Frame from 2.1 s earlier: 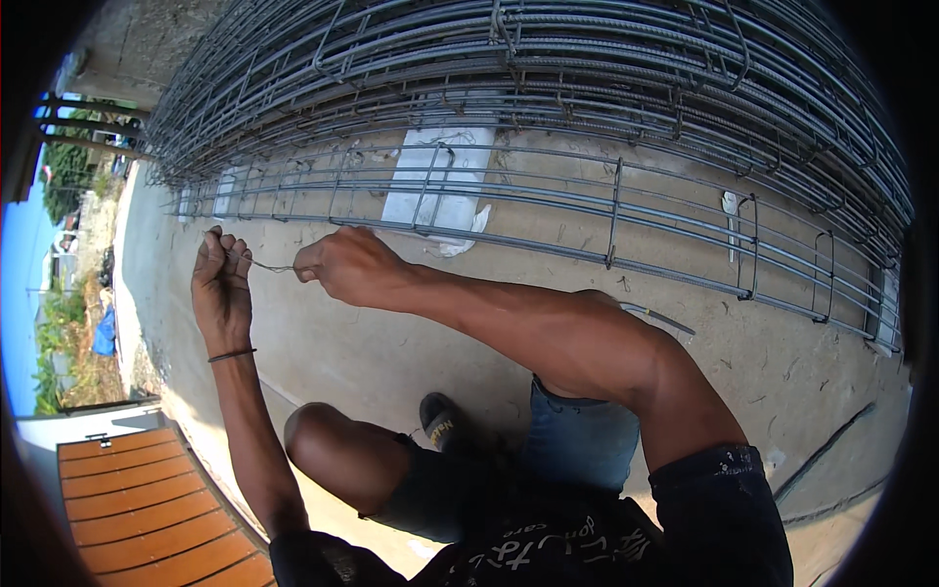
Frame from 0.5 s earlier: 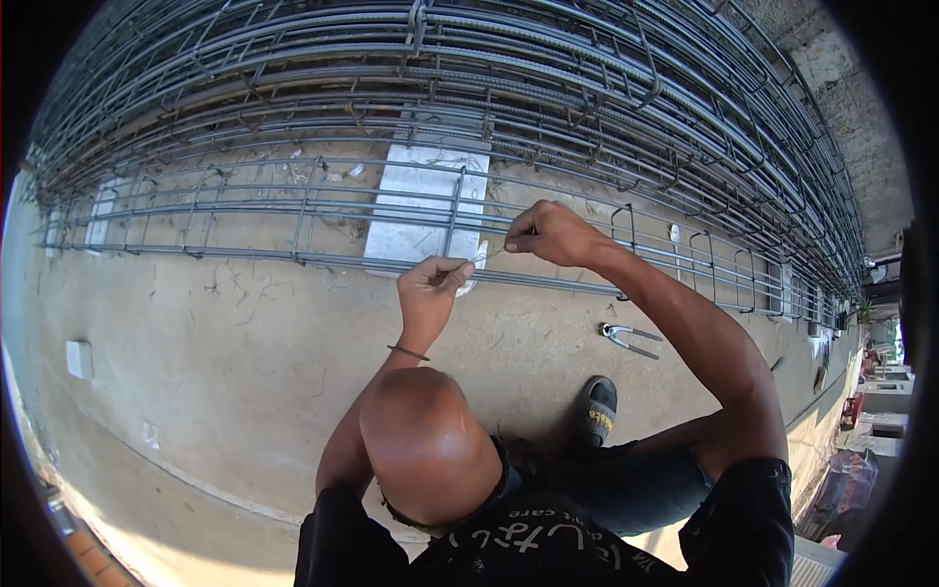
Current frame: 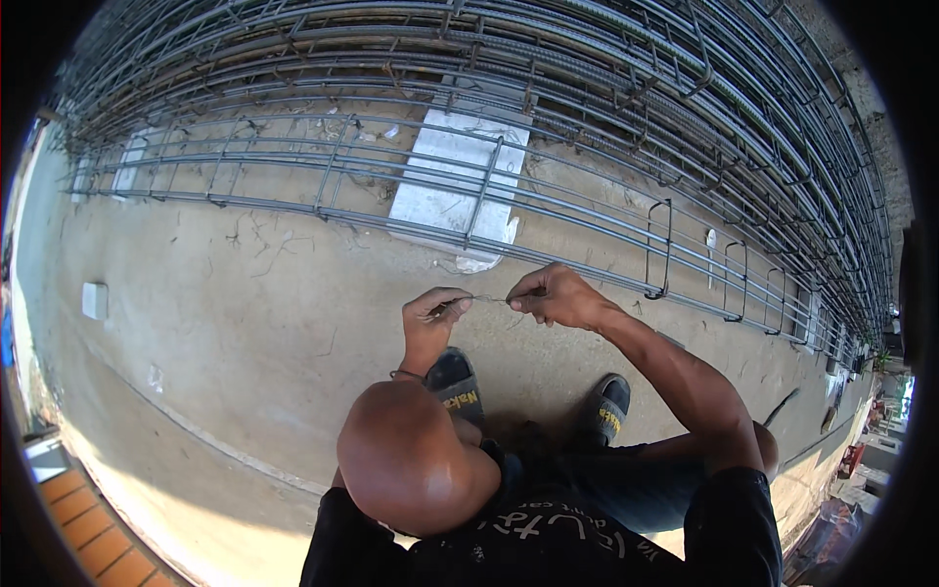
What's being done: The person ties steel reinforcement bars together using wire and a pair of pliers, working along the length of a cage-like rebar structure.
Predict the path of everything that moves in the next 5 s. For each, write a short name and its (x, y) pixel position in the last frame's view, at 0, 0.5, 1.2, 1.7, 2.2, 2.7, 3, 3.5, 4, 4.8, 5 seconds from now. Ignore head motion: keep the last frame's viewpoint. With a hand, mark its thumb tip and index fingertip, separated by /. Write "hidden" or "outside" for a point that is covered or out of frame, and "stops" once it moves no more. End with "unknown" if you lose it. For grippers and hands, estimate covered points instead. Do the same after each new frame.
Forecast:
short piece of thin tie wire: (490, 299) (476, 249) (472, 246) (474, 254) (474, 247) (466, 244) stops
left hand: (467, 297)/(466, 289) (441, 251)/(438, 242) (449, 252)/(454, 235) (445, 247)/(445, 236) (445, 245)/(443, 231) (445, 249)/(438, 234) (427, 246)/(411, 236) (424, 240)/(420, 237) (432, 244)/(425, 241) stops
right hand: (517, 301)/(517, 298) (517, 278)/(510, 260) (498, 270)/(490, 246) (507, 273)/(510, 265) (506, 262)/(505, 251) (495, 254)/(496, 245) (495, 255)/(496, 249) (494, 253)/(498, 248) (513, 257)/(520, 252) (512, 249)/(513, 245) (518, 250)/(517, 247)

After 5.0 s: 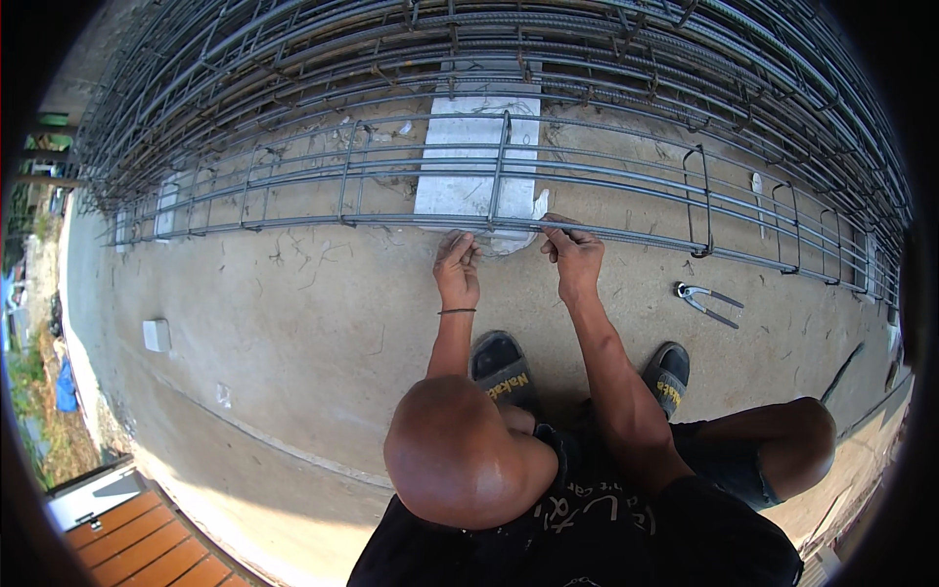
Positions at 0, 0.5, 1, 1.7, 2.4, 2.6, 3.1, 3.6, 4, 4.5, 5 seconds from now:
left hand: (465, 237)/(459, 233) (485, 245)/(483, 239) (484, 236)/(478, 231) (491, 236)/(495, 239) (493, 243)/(499, 248) (491, 244)/(493, 248) (476, 240)/(479, 235) (496, 242)/(497, 251) (489, 238)/(487, 239) (495, 242)/(489, 245) (494, 240)/(505, 246)
right hand: (545, 226)/(544, 222) (518, 250)/(512, 247) (534, 253)/(524, 252) (523, 281)/(522, 281) (502, 276)/(500, 261) (495, 253)/(501, 245) (520, 255)/(517, 242) (496, 257)/(497, 253) (497, 294)/(508, 294) (713, 312)/(711, 282) (717, 318)/(711, 298)

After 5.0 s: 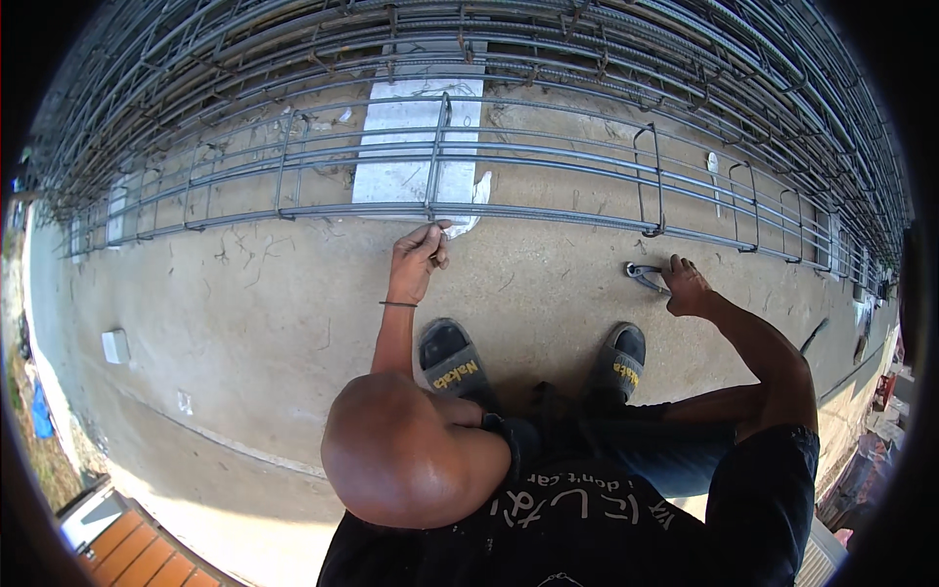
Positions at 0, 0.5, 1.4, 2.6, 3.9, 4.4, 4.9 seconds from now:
long-handled steel pliers: (654, 277) (506, 264) (485, 252) (473, 275) (491, 251) (490, 247) (468, 274)
left hand: (441, 225)/(452, 231) (446, 228)/(445, 224) (451, 244)/(452, 235) (483, 238)/(474, 249) (484, 226)/(489, 230) (479, 258)/(490, 249) (467, 240)/(473, 254)
right hand: (675, 298)/(669, 279) (540, 297)/(531, 272) (498, 279)/(505, 252) (490, 308)/(486, 289) (519, 266)/(532, 262) (520, 264)/(529, 256) (469, 323)/(476, 327)

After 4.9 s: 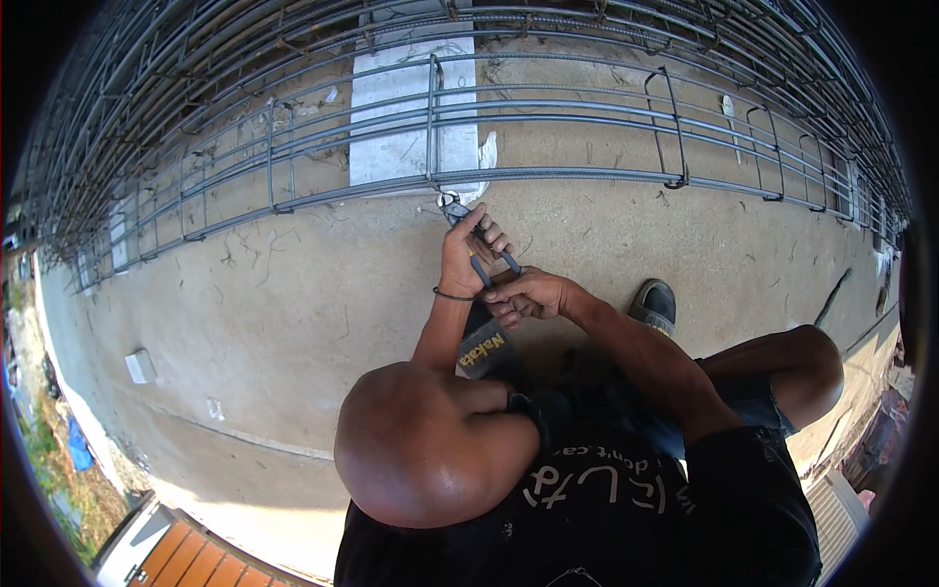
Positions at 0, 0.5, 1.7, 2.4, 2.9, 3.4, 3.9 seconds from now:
long-handled steel pliers: (481, 247) (495, 229) (507, 207) (492, 237) (508, 226) (495, 244) (504, 227)
left hand: (477, 207)/(485, 222) (479, 191)/(512, 199) (492, 176)/(502, 189) (492, 198)/(488, 218) (502, 187)/(500, 201) (495, 208)/(497, 225) (498, 195)/(503, 210)
right hand: (488, 295)/(497, 298) (527, 277)/(537, 227) (562, 228)/(553, 204) (523, 293)/(510, 276) (544, 264)/(547, 233) (530, 291)/(501, 289) (535, 267)/(551, 243)

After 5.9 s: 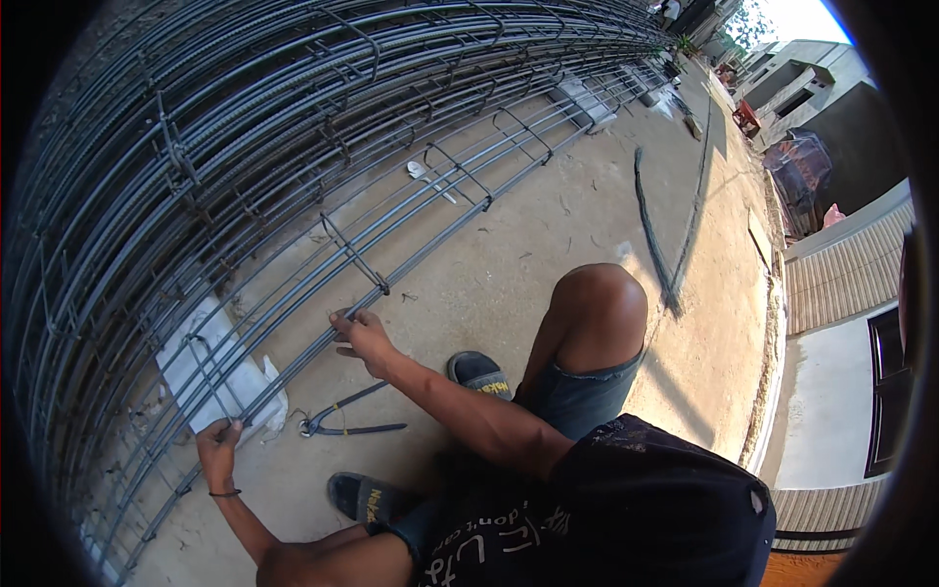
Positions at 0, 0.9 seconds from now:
right hand: (331, 315)/(336, 321) (290, 326)/(302, 308)

